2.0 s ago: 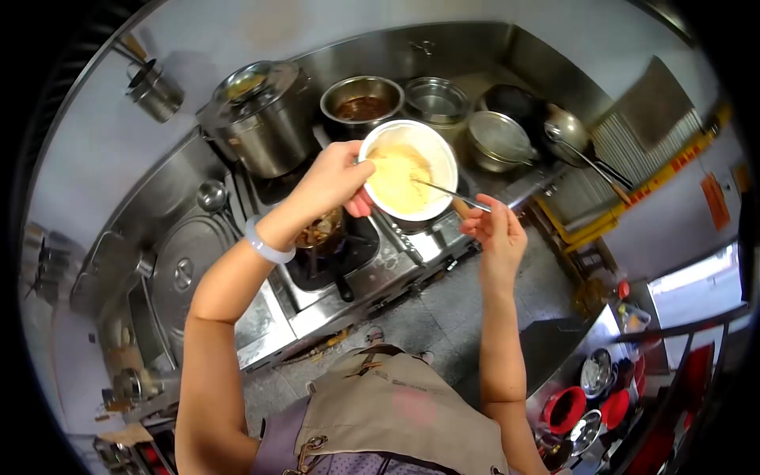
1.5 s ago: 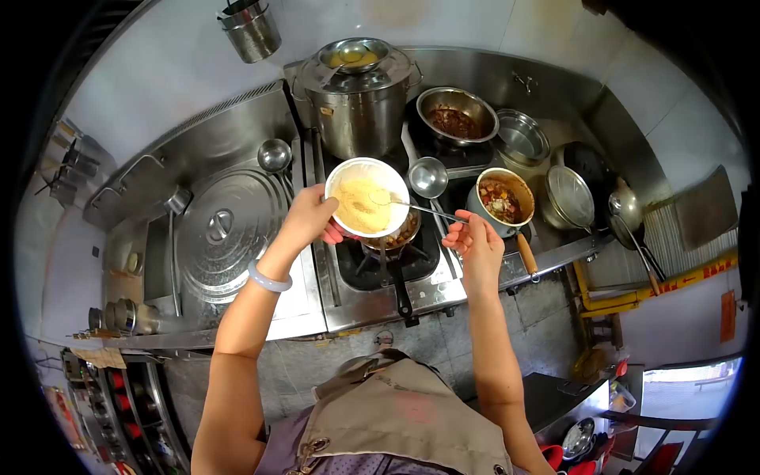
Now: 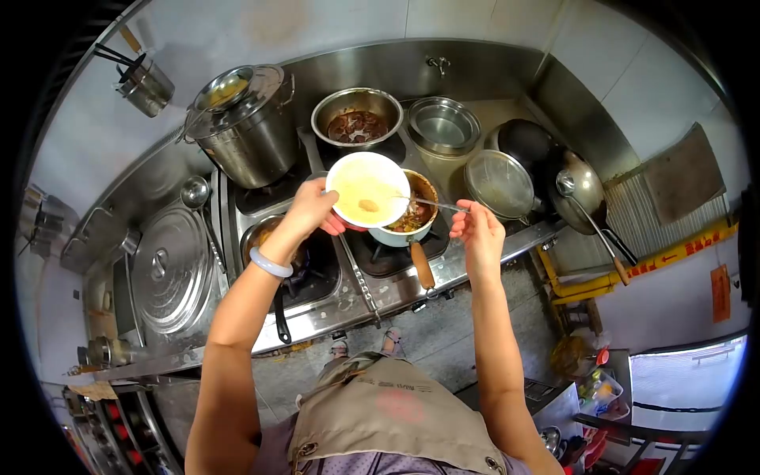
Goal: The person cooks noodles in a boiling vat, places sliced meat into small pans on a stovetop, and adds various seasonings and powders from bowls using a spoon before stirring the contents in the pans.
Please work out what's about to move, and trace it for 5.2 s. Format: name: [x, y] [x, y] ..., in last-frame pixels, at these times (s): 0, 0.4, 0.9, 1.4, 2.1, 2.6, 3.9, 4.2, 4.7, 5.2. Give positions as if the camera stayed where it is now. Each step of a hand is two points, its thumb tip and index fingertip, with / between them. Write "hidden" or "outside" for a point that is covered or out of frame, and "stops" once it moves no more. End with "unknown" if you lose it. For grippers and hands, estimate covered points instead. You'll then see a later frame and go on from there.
red paper bowl of yellow powder: [367, 190] [330, 178] [583, 355] outside outside stops
long thin metal spoon: [425, 202] [435, 192] [577, 456] outside hidden [538, 474] [430, 190] [362, 200] [285, 223] [271, 214]
red plastic bowl of white powder: hidden hidden outside outside outside [561, 453] [333, 174] [317, 185] [263, 210] [214, 219]
left hand: [335, 191]/[343, 188] [298, 178]/[307, 173] [582, 336]/[579, 343] outside outside [556, 421]/[573, 404] [299, 178]/[303, 169] [281, 189]/[286, 177] [229, 219]/[235, 203] [188, 229]/[193, 222]
right hand: [475, 199]/[460, 200] [452, 202]/[448, 195] outside unknown

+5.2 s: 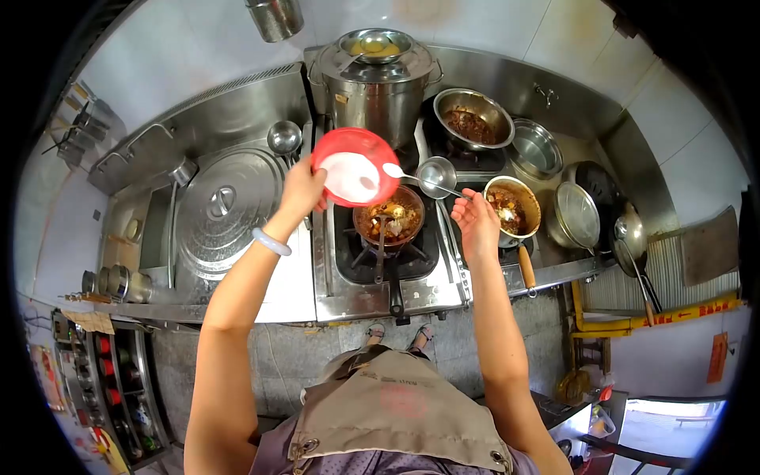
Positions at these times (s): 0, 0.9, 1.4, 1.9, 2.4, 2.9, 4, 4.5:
long thin metal spoon: [427, 183] [588, 468] hidden hidden outside [578, 307] [568, 215] [569, 220]
red plastic bowl of white powder: [355, 167] [614, 388] outside outside stops
red paper bowl of brown powder: outside outside outside outside outside [593, 286] [547, 191] [548, 195]
left hand: [322, 168]/[324, 163] [619, 359]/[622, 357] outside unknown
right hand: [479, 190]/[466, 188] outside unknown

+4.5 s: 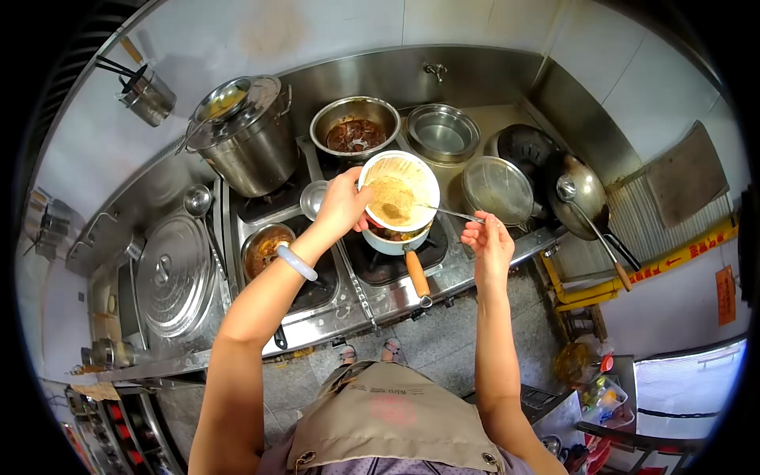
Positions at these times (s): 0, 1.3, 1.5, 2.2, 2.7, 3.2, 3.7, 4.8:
long thin metal spoon: [442, 210] [273, 236] [263, 239] [263, 235] [379, 333] hidden hidden hidden
red paper bowl of brown powder: [398, 191] [241, 229] [230, 231] [189, 241] [346, 271] outside hidden hidden
left hand: [370, 186]/[373, 175] [210, 232]/[215, 212] [202, 237]/[207, 218] [167, 251]/[171, 237] [307, 252]/[327, 233] outside unknown
right hand: [491, 212]/[477, 210] [301, 216]/[292, 223] [293, 219]/[285, 225] [288, 224]/[285, 223] [430, 386]/[426, 366] unknown

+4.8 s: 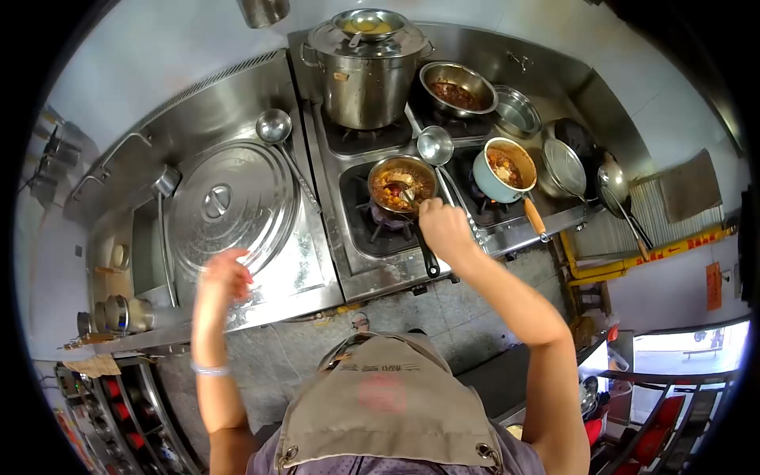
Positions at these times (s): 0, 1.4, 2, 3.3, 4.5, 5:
small metal stirring ladle: [411, 201] [425, 205] [426, 187] [436, 199] [426, 201] [426, 187]
left hand: [233, 252]/[247, 252] [454, 247]/[450, 265] [453, 250]/[451, 265] [449, 251]/[445, 268] [447, 253]/[440, 271] [452, 251]/[448, 268]
right hand: [430, 216]/[431, 210] [450, 214]/[449, 212] [459, 204]/[458, 203] [466, 206]/[467, 206] [456, 204]/[457, 205] [455, 200]/[455, 199]

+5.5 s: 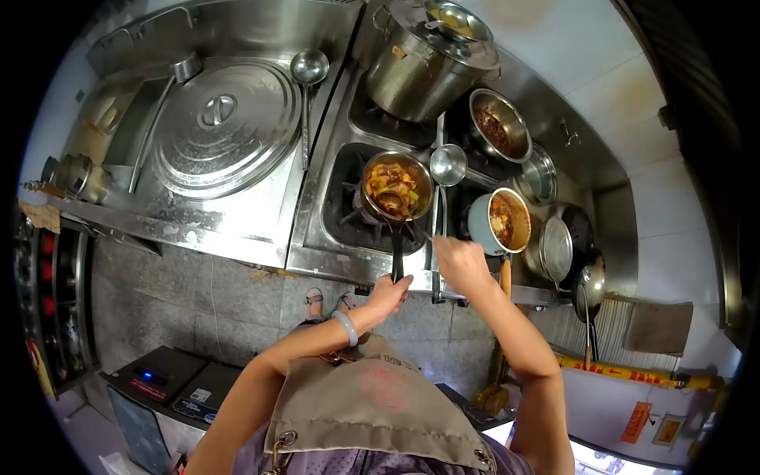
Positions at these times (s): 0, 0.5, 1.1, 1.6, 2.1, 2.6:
small metal stirring ladle: [410, 221] [420, 201] [414, 229] [417, 211] [399, 214] [406, 221]
left hand: [411, 275]/[404, 286] [402, 274]/[390, 287] stops
right hand: [446, 249]/[445, 246] [453, 234]/[450, 232] [459, 260]/[453, 253] [436, 233]/[438, 239] [429, 240]/[431, 244] [435, 245]/[433, 243]

